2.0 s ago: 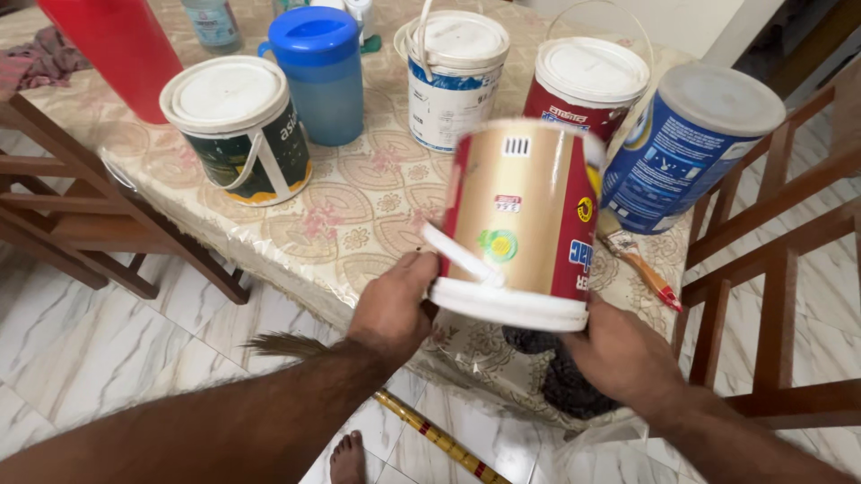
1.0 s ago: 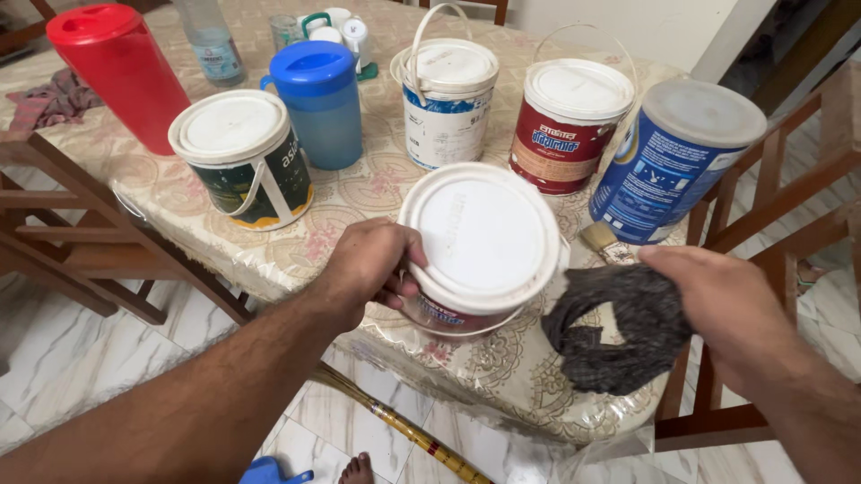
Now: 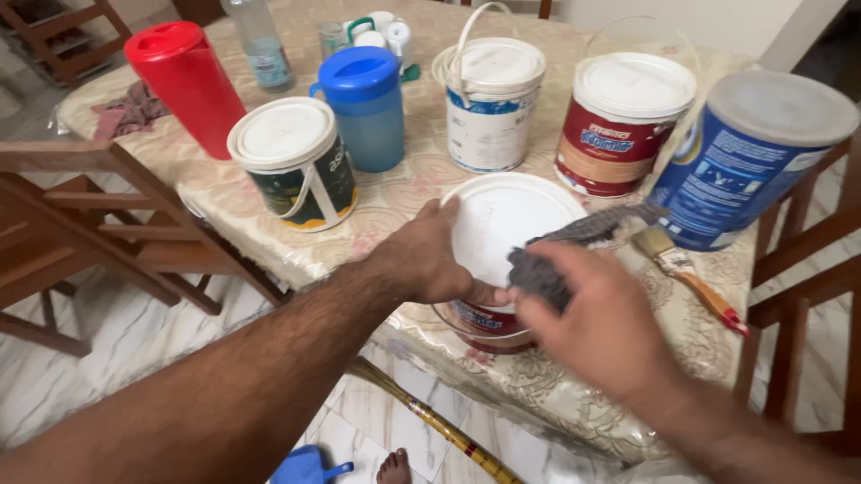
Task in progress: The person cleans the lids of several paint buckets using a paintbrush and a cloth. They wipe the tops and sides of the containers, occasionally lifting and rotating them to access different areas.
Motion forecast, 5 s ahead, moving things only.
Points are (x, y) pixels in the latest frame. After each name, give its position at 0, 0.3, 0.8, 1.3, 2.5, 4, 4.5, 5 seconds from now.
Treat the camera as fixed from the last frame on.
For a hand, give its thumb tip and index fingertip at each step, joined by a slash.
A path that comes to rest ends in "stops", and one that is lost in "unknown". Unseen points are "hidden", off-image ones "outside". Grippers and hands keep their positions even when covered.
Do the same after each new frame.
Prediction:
red and gold paint bucket with white lid: (504, 262) (515, 263) (498, 237) (499, 231) (482, 238) stops
dark grey cloth: (549, 266) (565, 323) (587, 306) (522, 308) (522, 300) (533, 261) (527, 312) (538, 226)
left hand: (513, 305)/(449, 198) (510, 297)/(456, 201) (548, 210)/(457, 171) (533, 238)/(463, 160) (471, 267)/(478, 166) (536, 229)/(448, 158) (517, 250)/(458, 161) (530, 228)/(414, 171)
right hand: (543, 278)/(558, 237) (572, 223)/(587, 210) (661, 281)/(629, 255) (570, 251)/(560, 244) (563, 259)/(558, 250) (556, 210)/(545, 203) (538, 273)/(532, 269) (552, 207)/(551, 195)

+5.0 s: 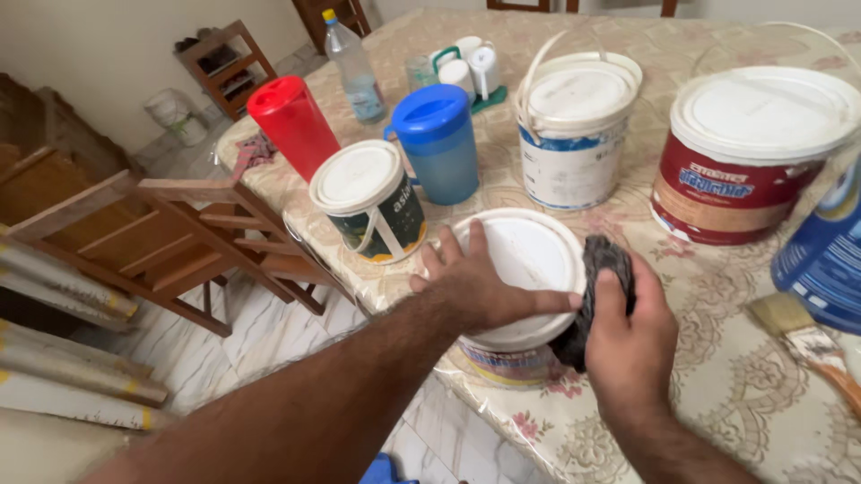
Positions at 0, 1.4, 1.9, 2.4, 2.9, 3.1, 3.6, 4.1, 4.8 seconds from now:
red and gold paint bucket with white lid: (518, 298) (539, 301) (544, 304) (543, 310) (535, 308) (546, 303) (566, 320) (546, 293) (540, 288)
dark grey cloth: (592, 298) (620, 375) (610, 383) (599, 398) (597, 388) (608, 390) (616, 417) (611, 379) (584, 394)
left hand: (572, 306)/(458, 222) (560, 346)/(527, 213) (547, 348)/(547, 217) (547, 357)/(555, 216) (551, 350)/(498, 217) (545, 350)/(517, 219) (549, 362)/(547, 208) (577, 368)/(519, 227) (594, 319)/(517, 214)
right hand: (608, 279)/(613, 261) (638, 334)/(646, 340) (629, 333)/(635, 328) (626, 356)/(633, 356) (629, 335)/(633, 330) (643, 322)/(638, 325) (646, 363)/(651, 368) (641, 330)/(647, 328) (608, 351)/(620, 348)

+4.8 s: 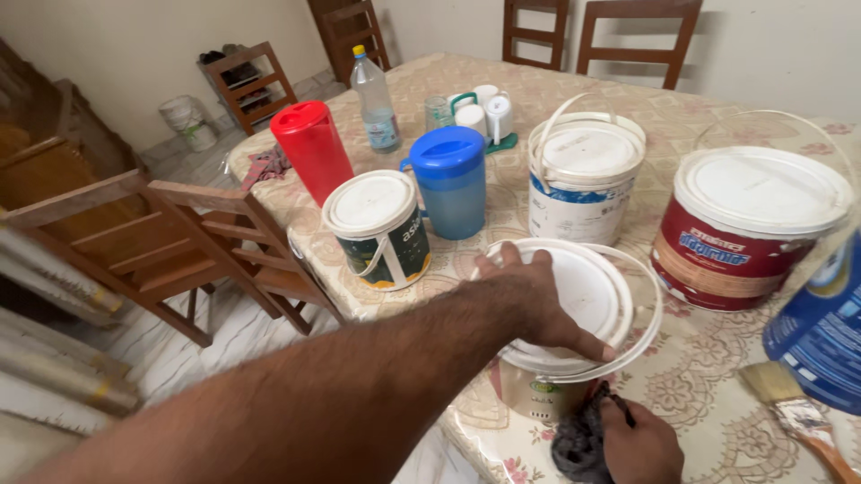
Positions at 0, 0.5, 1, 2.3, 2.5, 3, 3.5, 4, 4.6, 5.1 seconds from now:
red and gold paint bucket with white lid: (554, 329) (551, 339) (553, 334) (525, 339) (536, 340) (529, 344) (526, 354) (516, 350) (510, 354) (503, 349)
dark grey cloth: (581, 438) (586, 444) (620, 396) (607, 399) (609, 376) (611, 351) (613, 356) (595, 356) (614, 385) (601, 378)
left hand: (608, 365)/(535, 255) (533, 378)/(555, 282) (588, 353)/(523, 241) (565, 347)/(530, 233) (595, 354)/(520, 239) (575, 361)/(525, 246) (600, 340)/(492, 253) (580, 362)/(496, 252) (596, 362)/(496, 256) (549, 387)/(510, 257)
right hand: (608, 398)/(619, 395) (620, 393)/(630, 392) (639, 360)/(644, 353) (641, 350)/(629, 355) (646, 335)/(636, 333) (638, 309)/(631, 310) (636, 311)/(621, 313) (619, 315)/(603, 314) (634, 337)/(626, 339) (630, 323)/(604, 331)

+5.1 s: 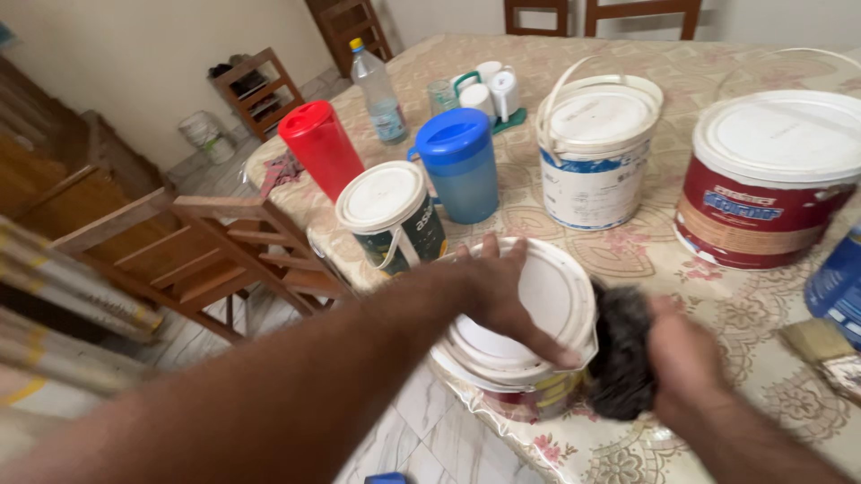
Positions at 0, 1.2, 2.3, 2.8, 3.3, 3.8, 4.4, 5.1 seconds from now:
red and gold paint bucket with white lid: (518, 329) (533, 329) (579, 360) (604, 270) (639, 238) stops
dark grey cloth: (620, 352) (581, 354) (617, 375) outside outside (620, 383) (580, 317) (470, 277)
dark green paint bucket with white lid: (391, 218) (391, 218) (391, 218) (391, 218) (391, 218) (358, 200) (381, 278) (347, 277)
left hand: (562, 363)/(518, 237) (509, 390)/(496, 255) (499, 309)/(494, 328) (553, 262)/(551, 273) (409, 249)/(422, 263) (359, 214)/(365, 225) (433, 292)/(416, 257) (420, 340)/(413, 258)
right hand: (646, 294)/(621, 305) (565, 343)/(572, 339) (619, 392)/(621, 386) outside outside (612, 371)/(629, 367) (578, 252)/(594, 258) (446, 261)/(464, 264)

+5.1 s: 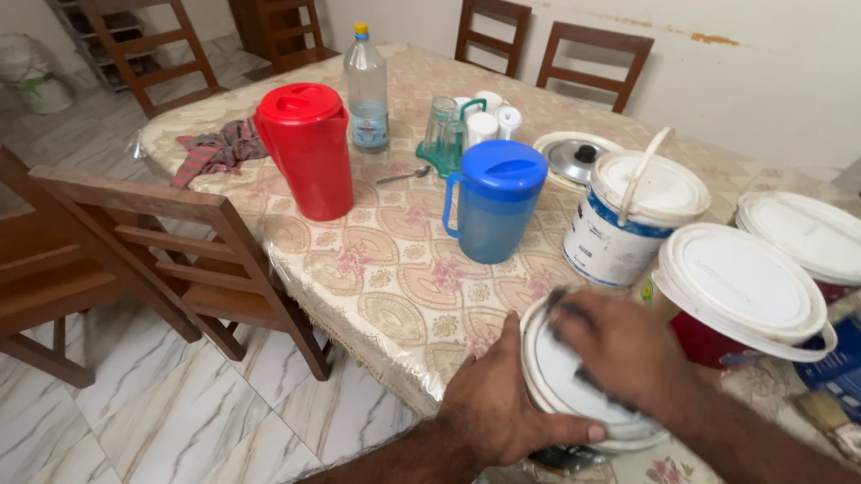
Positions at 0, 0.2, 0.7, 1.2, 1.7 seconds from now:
dark grey cloth: (585, 343) (632, 419) (564, 391) (592, 355) (667, 377)
dark green paint bucket with white lid: (589, 383) (584, 371) (610, 363) (624, 392) (604, 381)
left hand: (597, 441)/(500, 315) (597, 447)/(497, 314) (580, 450)/(526, 336) (603, 457)/(519, 301) (604, 450)/(523, 305)
right hand: (558, 323)/(562, 323) (559, 348)/(554, 348) (540, 363)/(535, 357) (572, 331)/(577, 326) (639, 353)/(659, 350)

